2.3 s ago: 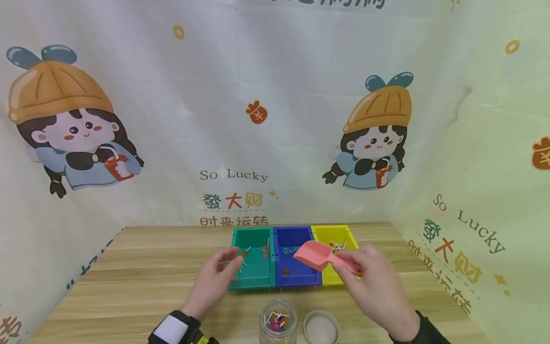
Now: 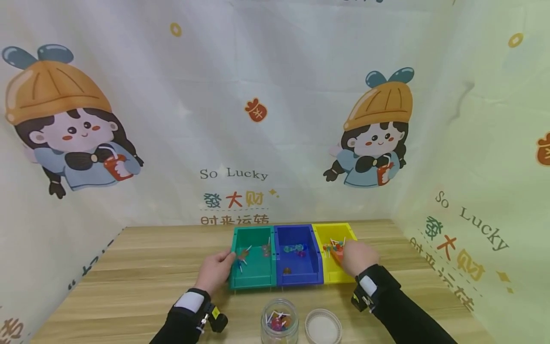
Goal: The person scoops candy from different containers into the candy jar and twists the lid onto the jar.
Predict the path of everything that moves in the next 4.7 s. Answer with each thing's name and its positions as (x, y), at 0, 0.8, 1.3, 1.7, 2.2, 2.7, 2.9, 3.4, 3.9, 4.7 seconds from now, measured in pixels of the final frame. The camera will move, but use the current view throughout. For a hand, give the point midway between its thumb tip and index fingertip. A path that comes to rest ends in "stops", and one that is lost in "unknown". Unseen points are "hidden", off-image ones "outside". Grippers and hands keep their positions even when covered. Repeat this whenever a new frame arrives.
pink plastic scoop: (338, 255) (333, 250) (330, 248) (329, 248) (330, 245) (332, 243) (333, 241) (340, 235) stops
bunch of colorful lollipops: (333, 247) (331, 246) (329, 245) (328, 244) (326, 240) (327, 235) (327, 234) (335, 226) (336, 227) (332, 223)
left hand: (230, 245) (231, 245) (231, 245) (231, 245) (232, 245) (231, 246) (231, 246) (232, 246) (229, 240) (242, 254)
right hand: (332, 252) (331, 248) (327, 250) (325, 251) (329, 252) (328, 250) (329, 247) (334, 242) (338, 243) (338, 240)

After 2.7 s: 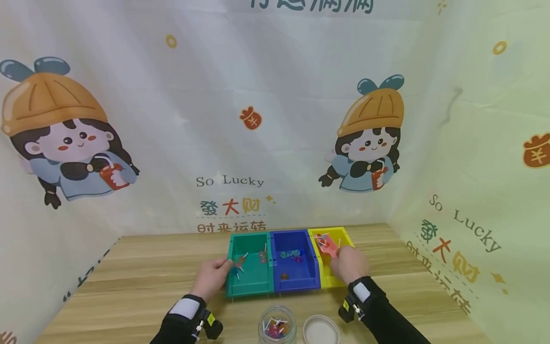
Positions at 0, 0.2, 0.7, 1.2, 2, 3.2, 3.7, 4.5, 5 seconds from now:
pink plastic scoop: (329, 247) (330, 246) (336, 240) (339, 241) (338, 237) (325, 252) (318, 272) (315, 304) (307, 307)
bunch of colorful lollipops: (323, 240) (324, 238) (331, 230) (332, 232) (328, 228) (310, 241) (300, 263) (297, 301) (286, 321)
left hand: (228, 252) (228, 252) (229, 252) (225, 247) (239, 260) (270, 308) (273, 313) stops
right hand: (325, 254) (326, 252) (331, 247) (334, 247) (335, 245) (326, 257) (323, 275) (319, 299) (310, 299)

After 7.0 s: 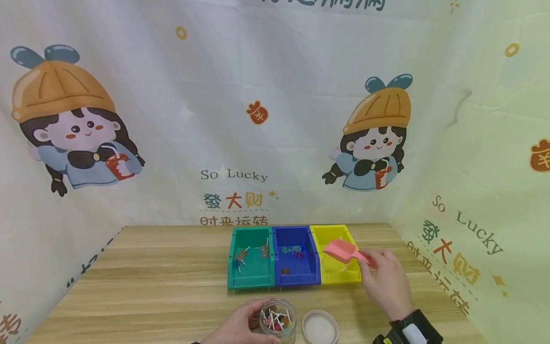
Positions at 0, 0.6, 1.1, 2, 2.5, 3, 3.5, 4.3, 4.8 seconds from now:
pink plastic scoop: (345, 252) (348, 260) (348, 265) stops
round white jar lid: (321, 328) (321, 328) (321, 328) (321, 328) (321, 328) (318, 327) (318, 326) (321, 310) (316, 301)
right hand: (347, 251) (347, 257) (346, 263) (328, 271) (308, 297) (302, 314) (300, 319) (301, 297) (294, 288)

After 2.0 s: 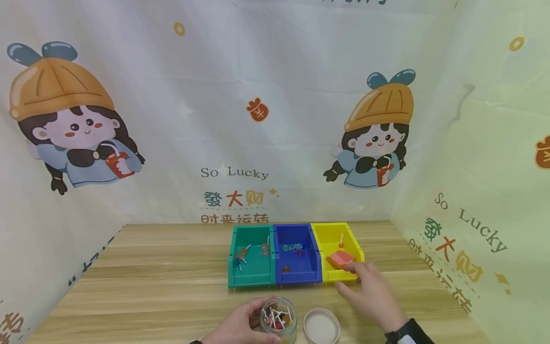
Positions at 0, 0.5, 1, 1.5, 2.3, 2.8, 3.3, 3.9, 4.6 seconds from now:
round white jar lid: (321, 327) (321, 327) (320, 326) (320, 325) (323, 309) (317, 299) (305, 295) (275, 307) (278, 313)
right hand: (329, 269) (310, 295) (304, 312) (301, 317) (302, 295) (295, 286) (290, 284) (266, 298) (268, 305)

